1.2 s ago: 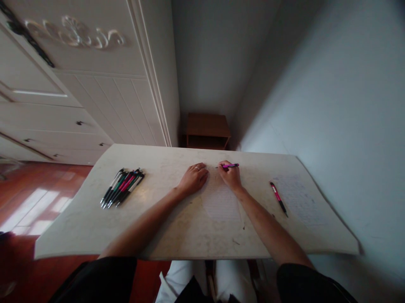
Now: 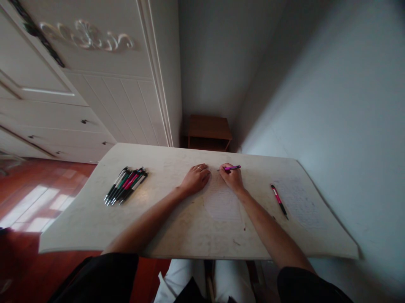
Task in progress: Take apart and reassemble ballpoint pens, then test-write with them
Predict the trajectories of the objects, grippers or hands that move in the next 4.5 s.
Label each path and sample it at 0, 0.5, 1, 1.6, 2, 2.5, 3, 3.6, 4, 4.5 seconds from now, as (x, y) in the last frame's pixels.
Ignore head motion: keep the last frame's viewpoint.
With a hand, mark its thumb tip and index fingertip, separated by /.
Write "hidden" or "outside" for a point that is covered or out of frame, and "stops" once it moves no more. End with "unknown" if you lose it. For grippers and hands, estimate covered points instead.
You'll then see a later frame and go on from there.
purple ballpoint pen: (230, 168) (232, 167) (239, 165) (234, 166) stops

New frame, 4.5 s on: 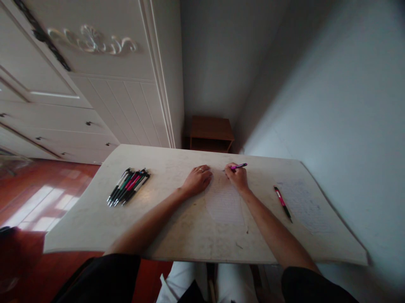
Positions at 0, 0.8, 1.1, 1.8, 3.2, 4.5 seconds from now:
purple ballpoint pen: (235, 167) (238, 168) (240, 167) (241, 167) (244, 168) (261, 218)
left hand: (210, 179)/(213, 176) (210, 179)/(212, 176) (210, 179)/(213, 176) (210, 179)/(213, 176) (210, 179)/(213, 176) (195, 206)/(199, 200)
right hand: (227, 167)/(225, 170) (230, 168)/(227, 170) (233, 167)/(230, 170) (234, 168)/(232, 172) (235, 169)/(233, 172) (252, 224)/(247, 210)

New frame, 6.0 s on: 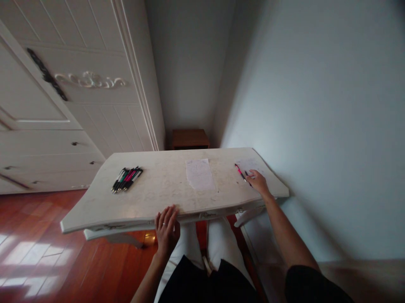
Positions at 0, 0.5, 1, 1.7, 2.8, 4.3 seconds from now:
purple ballpoint pen: (249, 176) (251, 177) (254, 176) (237, 172) (235, 175) (235, 175)
pink ballpoint pen: (130, 177) (130, 177) (130, 177) (130, 177) (130, 177) (176, 186)
left hand: (174, 220)/(179, 209) (174, 219)/(179, 210) (174, 219)/(179, 209) (174, 219)/(179, 210) (133, 198)/(134, 193) (161, 195)/(161, 193)
right hand: (247, 176)/(248, 171) (253, 178)/(252, 175) (258, 174)/(256, 171) (235, 165)/(236, 161) (247, 184)/(244, 181) (249, 189)/(247, 187)

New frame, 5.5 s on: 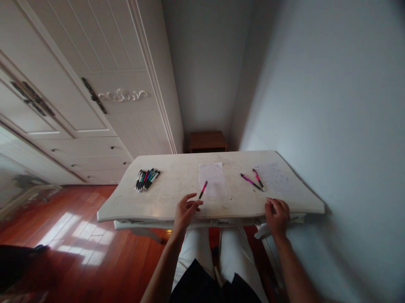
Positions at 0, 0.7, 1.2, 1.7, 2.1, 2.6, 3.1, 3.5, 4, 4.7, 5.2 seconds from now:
pink ballpoint pen: (203, 190) (214, 195) (207, 191) (216, 198) (224, 201) (233, 207) (243, 203) (238, 206) (230, 194) (248, 204) (246, 206)
left hand: (201, 201)/(197, 196) (206, 206)/(203, 199) (196, 203)/(195, 198) (204, 209)/(204, 206) (214, 217)/(215, 217) (212, 215)/(214, 216) stops
right hand: (268, 202)/(265, 199) (267, 202)/(265, 199) (265, 202)/(264, 199) (219, 199)/(224, 184) (224, 198)/(232, 184) (232, 196)/(235, 189) (239, 194)/(235, 188) (235, 194)/(237, 193) (237, 195)/(237, 188) (241, 202)/(243, 196) (241, 204)/(242, 196)

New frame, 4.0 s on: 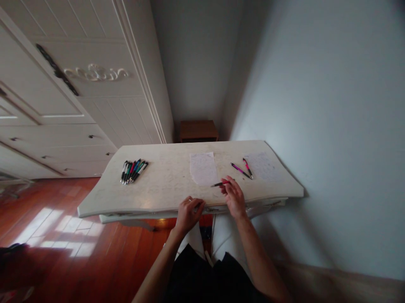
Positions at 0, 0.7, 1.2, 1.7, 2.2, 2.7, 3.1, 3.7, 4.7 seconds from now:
pink ballpoint pen: (221, 183) (238, 192) (236, 194) (239, 189) (229, 190) (225, 189) (232, 185) (241, 172) (213, 154)
left hand: (204, 204)/(206, 205) (204, 204)/(205, 206) (203, 203)/(204, 205) (203, 203)/(204, 205) (203, 203)/(205, 206) (203, 204)/(205, 207) (204, 205)/(205, 207) (204, 201)/(206, 204) (195, 152)/(196, 154)
right hand: (228, 185)/(228, 178) (232, 191)/(234, 185) (232, 193)/(233, 185) (232, 192)/(230, 186) (226, 194)/(222, 196) (218, 194)/(216, 190) (228, 192)/(235, 175) (242, 159)/(238, 169) (208, 153)/(207, 154)

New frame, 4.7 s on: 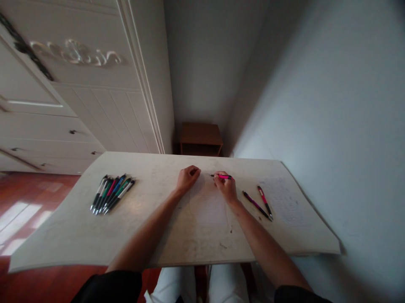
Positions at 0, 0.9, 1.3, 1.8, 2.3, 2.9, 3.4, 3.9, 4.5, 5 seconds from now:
pink ballpoint pen: (221, 177) (221, 177) (221, 177) (221, 178) (221, 177) (221, 177) (221, 177) (224, 176) (232, 171) (232, 172)
right hand: (215, 176)/(213, 175) (214, 176)/(213, 176) (214, 176)/(213, 177) (214, 176)/(213, 178) (214, 177)/(213, 178) (215, 176)/(213, 178) (215, 176)/(213, 177) (217, 175)/(216, 176) (227, 167)/(226, 176) (221, 171)/(222, 172)

